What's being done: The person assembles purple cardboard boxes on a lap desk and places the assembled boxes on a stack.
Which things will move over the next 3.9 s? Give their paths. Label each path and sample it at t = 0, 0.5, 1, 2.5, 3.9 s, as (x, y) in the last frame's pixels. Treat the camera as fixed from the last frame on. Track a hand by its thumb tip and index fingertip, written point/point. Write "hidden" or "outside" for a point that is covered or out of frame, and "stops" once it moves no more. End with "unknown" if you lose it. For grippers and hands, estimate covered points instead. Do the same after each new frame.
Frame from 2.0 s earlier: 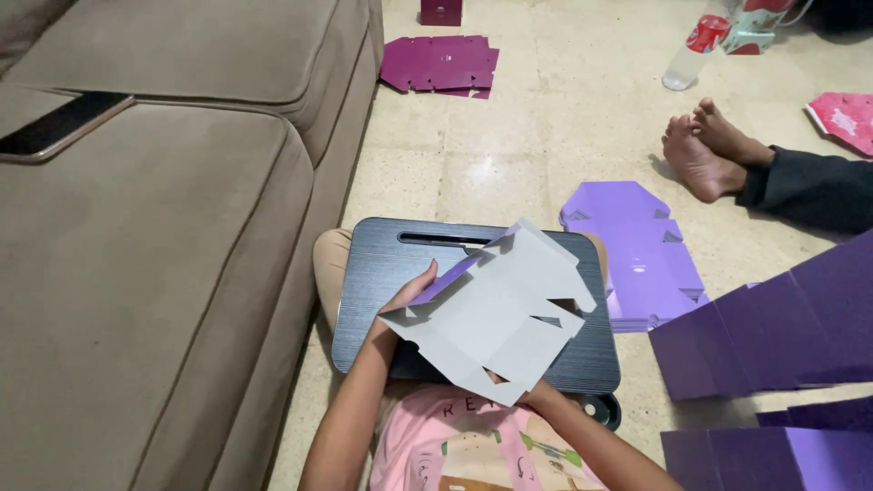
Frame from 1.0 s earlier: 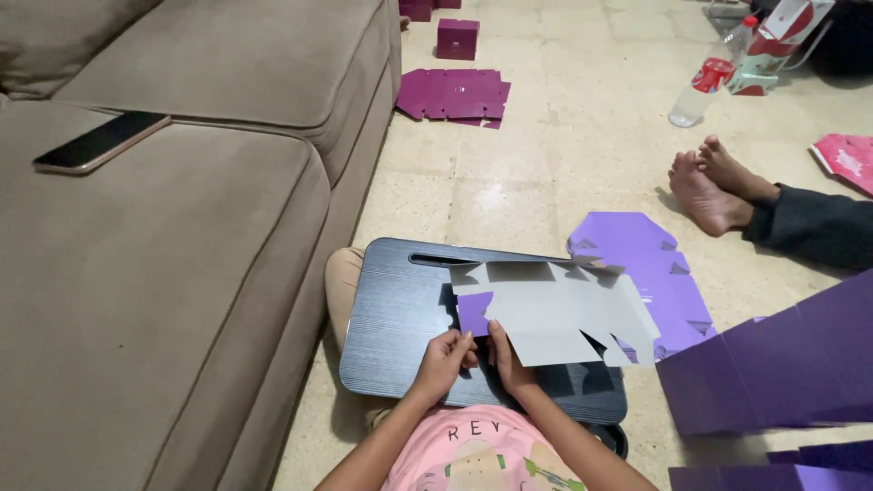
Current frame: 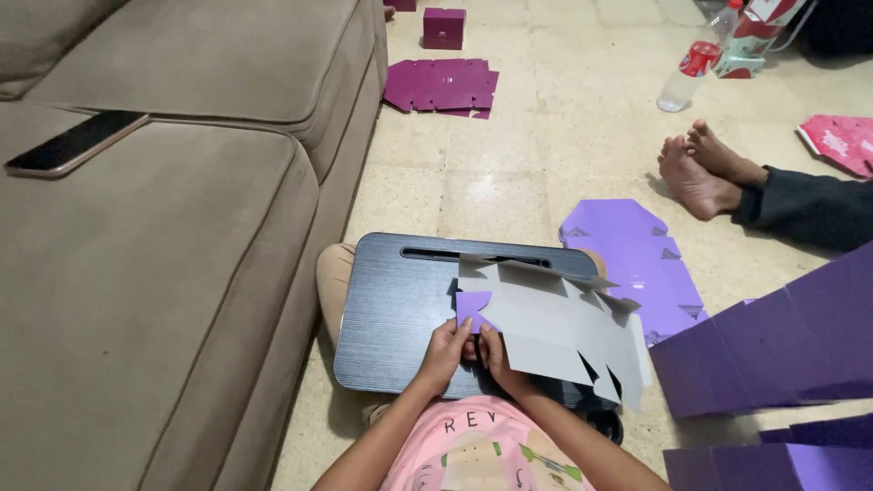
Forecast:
purple cardboard box blank with white inside: (548, 325) (541, 314) (538, 311) (523, 297) (519, 305)
left hand: (472, 318)/(473, 337) (465, 320)/(464, 341) (465, 321)/(467, 341) (474, 329)/(475, 358) (461, 324)/(466, 348)
right hand: (483, 318)/(483, 354) (482, 319)/(473, 346) (471, 323)/(466, 348) (475, 332)/(475, 353) (475, 329)/(478, 355)

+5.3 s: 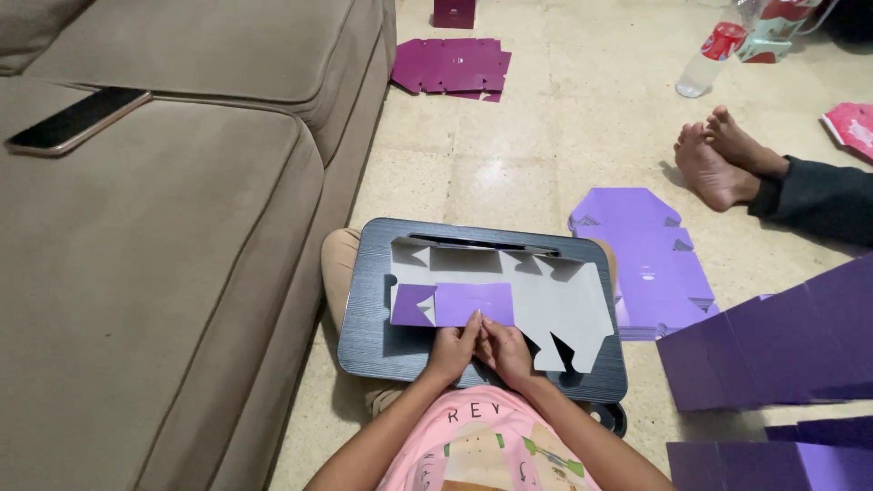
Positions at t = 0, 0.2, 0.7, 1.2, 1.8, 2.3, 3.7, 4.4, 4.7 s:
purple cardboard box blank with white inside: (501, 296) (498, 295) (490, 292) (483, 290) (483, 288) (487, 285) (481, 290) (478, 287) (474, 284)
left hand: (482, 312)/(486, 337) (470, 312)/(476, 337) (487, 316)/(487, 337) (462, 309)/(465, 333) (460, 307)/(464, 334) (472, 312)/(478, 334) (497, 319)/(496, 333) (491, 318)/(490, 338) (489, 316)/(491, 333)
right hand: (484, 317)/(478, 337) (480, 318)/(476, 337) (485, 313)/(479, 331) (483, 326)/(468, 326) (507, 315)/(494, 318) (503, 312)/(492, 324) (501, 311)/(500, 328) stops

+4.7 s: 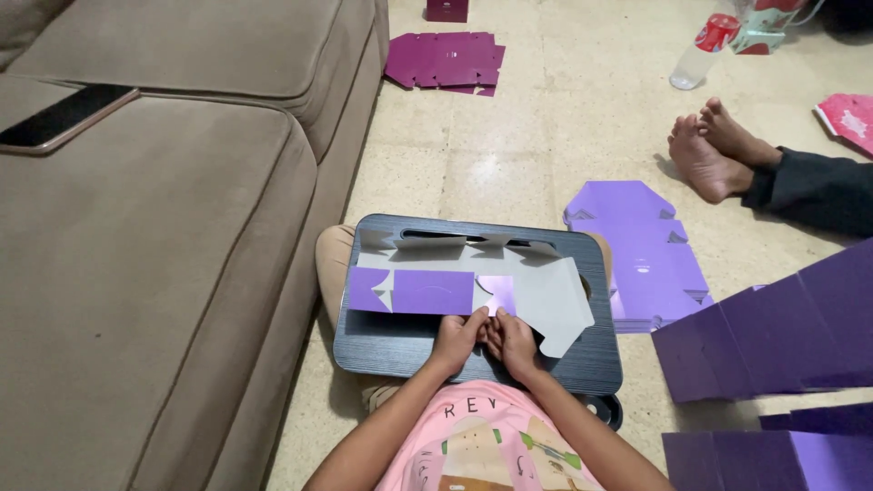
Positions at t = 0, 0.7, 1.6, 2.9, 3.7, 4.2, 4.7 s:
purple cardboard box blank with white inside: (471, 280) (479, 277) (471, 277) (470, 276) (462, 276) (457, 271) (451, 272)
left hand: (486, 311)/(488, 328) (506, 303)/(504, 322) (496, 306)/(493, 323) (510, 313)/(505, 326) (513, 319)/(508, 336) (508, 313)/(505, 332) (507, 311)/(506, 332)
right hand: (498, 308)/(497, 329) (504, 305)/(503, 326) (522, 316)/(511, 324) (524, 313)/(513, 334) (520, 316)/(512, 334) (521, 316)/(512, 334) (527, 320)/(518, 333)

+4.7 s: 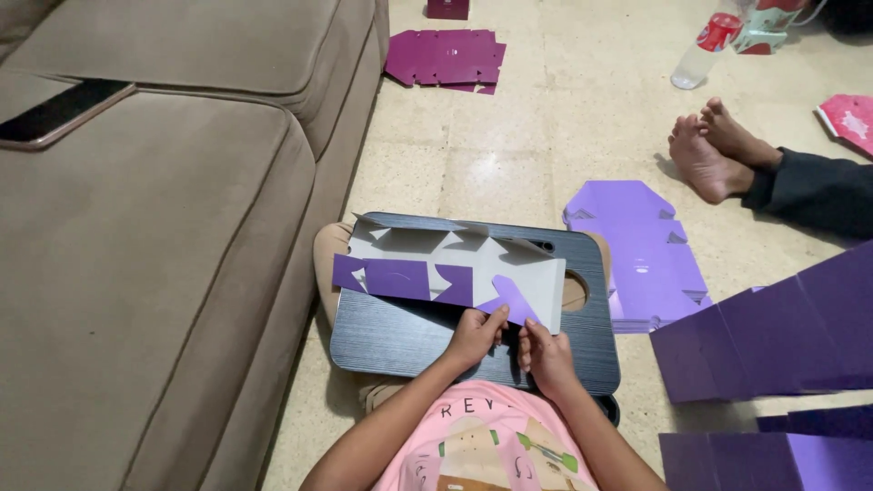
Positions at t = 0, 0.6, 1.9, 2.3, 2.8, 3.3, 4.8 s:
purple cardboard box blank with white inside: (452, 270) (451, 273) (489, 279) (490, 283) (499, 277) (506, 272) (493, 263)
left hand: (507, 310)/(507, 331) (528, 314)/(524, 335) (499, 309)/(507, 306) (489, 313)/(500, 321) (446, 336)/(495, 356) (485, 345)/(490, 355) (483, 326)/(484, 354)
right hand: (527, 319)/(519, 332) (538, 324)/(534, 340) (524, 380)/(521, 376) (527, 368)/(523, 403) (507, 352)/(513, 384) (493, 342)/(499, 368) (506, 334)/(505, 361)

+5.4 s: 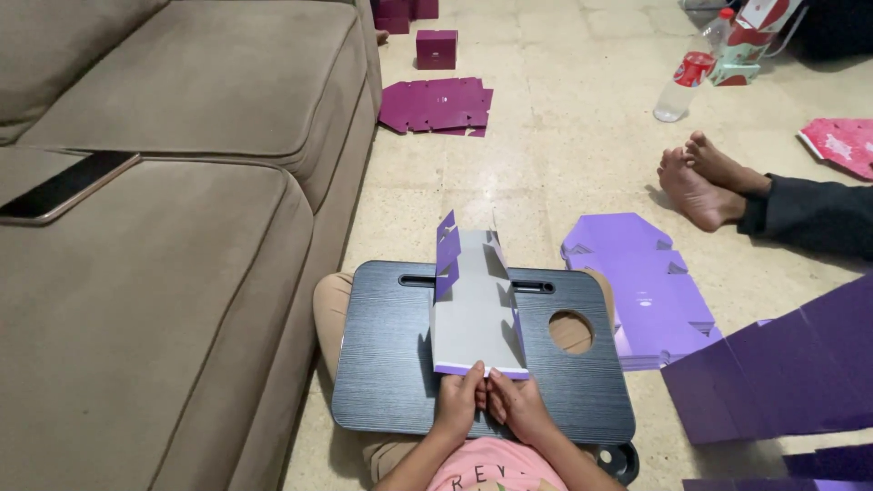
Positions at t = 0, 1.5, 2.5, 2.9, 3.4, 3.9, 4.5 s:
purple cardboard box blank with white inside: (477, 300) (462, 295) (463, 297) (463, 300) (469, 302) (489, 308) (497, 329)
left hand: (480, 364)/(486, 386) (482, 363)/(489, 384) (454, 351)/(476, 381) (436, 346)/(443, 351) (471, 379)/(467, 369) (518, 418)/(499, 428) (460, 362)/(461, 352)
right hand: (491, 370)/(498, 403) (507, 359)/(498, 393) (500, 364)/(501, 388) (497, 369)/(498, 391) (522, 360)/(520, 374) (580, 360)/(571, 329) (630, 294)/(628, 286)

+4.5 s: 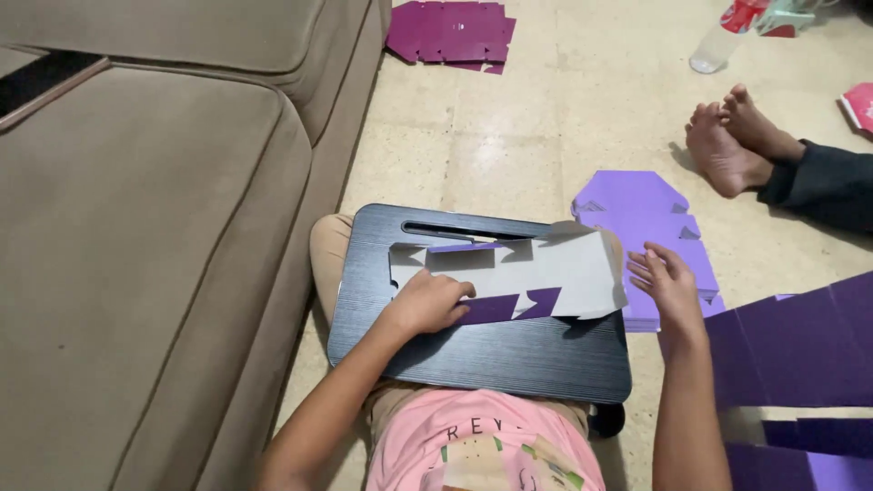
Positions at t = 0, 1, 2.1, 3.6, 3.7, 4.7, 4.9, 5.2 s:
purple cardboard box blank with white inside: (507, 277) (475, 234) (501, 283) (500, 286) (498, 287) (450, 297) (451, 299) (451, 292)
left hand: (466, 307)/(468, 298) (514, 278)/(495, 249) (526, 317)/(519, 291) (566, 340)/(553, 307) (566, 340)/(555, 309) (503, 270)/(500, 260) (510, 296)/(505, 275) (488, 353)/(493, 333)
right hand: (649, 251)/(646, 244) (564, 349)/(572, 357) (688, 339)/(675, 363) (589, 329)/(583, 329) (590, 331)/(585, 319) (556, 305)/(556, 277) (550, 292)/(551, 289) (542, 297)/(553, 283)

